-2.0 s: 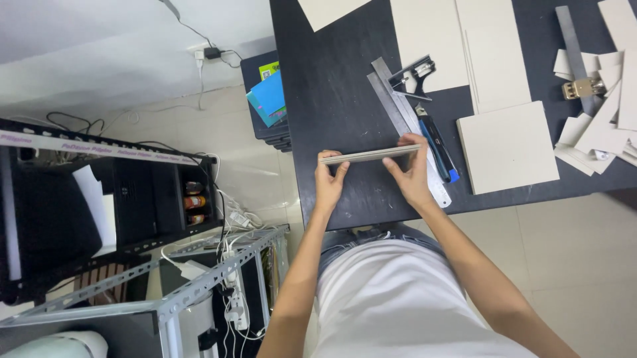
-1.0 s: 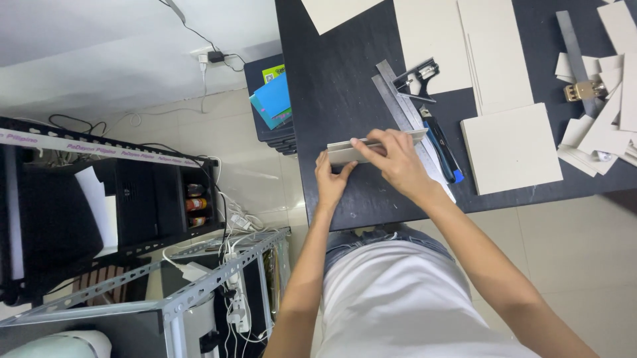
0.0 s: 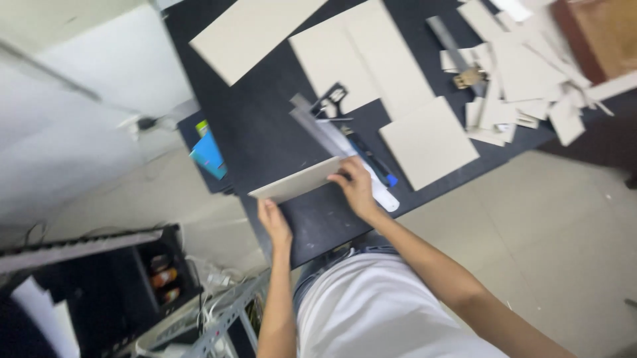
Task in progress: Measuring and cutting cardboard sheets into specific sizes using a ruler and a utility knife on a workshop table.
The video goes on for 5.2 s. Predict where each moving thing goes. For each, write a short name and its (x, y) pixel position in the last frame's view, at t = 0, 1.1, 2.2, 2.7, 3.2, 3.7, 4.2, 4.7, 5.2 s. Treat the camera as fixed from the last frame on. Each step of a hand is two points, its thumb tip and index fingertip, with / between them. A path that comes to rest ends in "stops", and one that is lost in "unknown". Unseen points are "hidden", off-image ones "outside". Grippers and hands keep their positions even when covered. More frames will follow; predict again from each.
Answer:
thin stack of cardboard squares: (299, 181) (303, 171) hidden (298, 157) (292, 161) (292, 158) (287, 160) (296, 151) (294, 154)
left hand: (271, 197)/(263, 188) (282, 195)/(282, 194) unknown
right hand: (329, 175)/(336, 171) (500, 129)/(522, 122) (479, 127)/(470, 144) (464, 136)/(461, 136) (448, 118)/(449, 139) (443, 139)/(450, 133) (445, 139)/(446, 133) (445, 142)/(447, 128) (459, 141)/(459, 127)

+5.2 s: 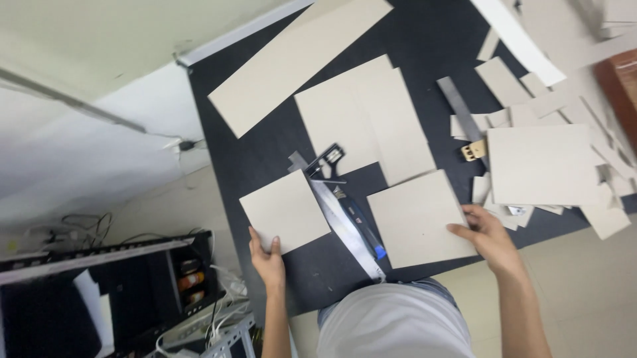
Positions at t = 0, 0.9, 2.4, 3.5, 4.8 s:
thin stack of cardboard squares: (285, 212) (266, 217) stops
thick stack of cardboard squares: (420, 219) (403, 244) (410, 238) stops
left hand: (275, 239)/(249, 227) (405, 241)/(376, 199) (408, 236)/(379, 196) stops
right hand: (448, 229)/(455, 208) (415, 261)/(411, 239) (417, 256)/(426, 242) stops

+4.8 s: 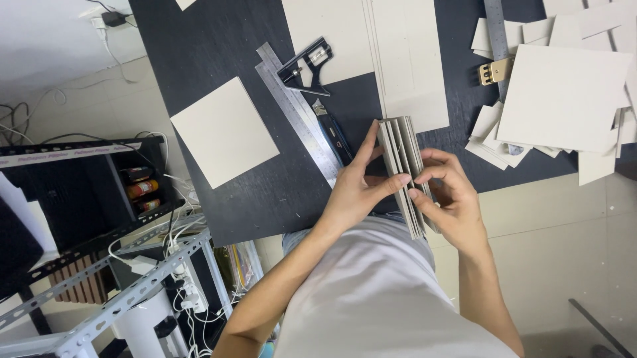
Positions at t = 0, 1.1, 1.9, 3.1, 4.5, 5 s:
thin stack of cardboard squares: (225, 132) (225, 132) (217, 135) (238, 132) (286, 154) hidden
thick stack of cardboard squares: (408, 176) (409, 174) (397, 163) (410, 150) (435, 158) (297, 153)
left hand: (414, 178)/(378, 119) (410, 179)/(376, 120) (240, 135)/(182, 140) (221, 111)/(169, 108) unknown
right hand: (411, 193)/(420, 184) (416, 192)/(422, 178) (401, 182)/(418, 134) (419, 178)/(436, 131) (459, 183)/(474, 132) (385, 182)/(382, 138)

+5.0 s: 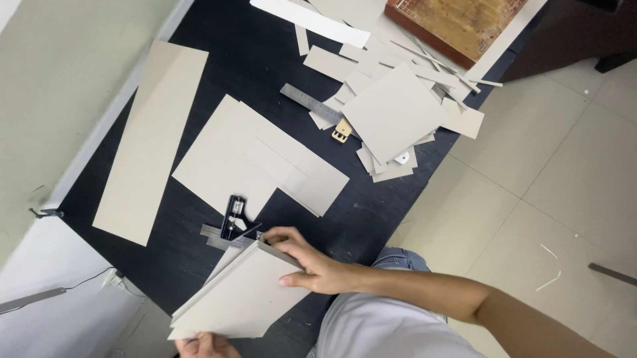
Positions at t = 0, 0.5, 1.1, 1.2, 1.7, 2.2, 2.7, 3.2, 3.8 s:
thick stack of cardboard squares: (242, 293) (230, 351) outside (248, 353) (252, 352) (228, 279) (267, 163) (252, 159) (258, 166)
long cardboard strip: (151, 141) (151, 141) (151, 141) (151, 141) (151, 141) (151, 141) (154, 134) (111, 229) outside
left hand: (197, 323)/(179, 315) outside (244, 354)/(221, 357) (249, 347)/(230, 350) (239, 347)/(242, 351) (229, 318)/(224, 301) (151, 215)/(125, 242) (133, 323)/(120, 339) outside
right hand: (280, 281)/(264, 253) (253, 320)/(240, 310) (252, 325)/(245, 319) (260, 320)/(249, 313) (255, 319)/(246, 314) (245, 284)/(238, 253) (275, 181)/(281, 156) (263, 170)/(267, 142) (295, 271)/(281, 240)

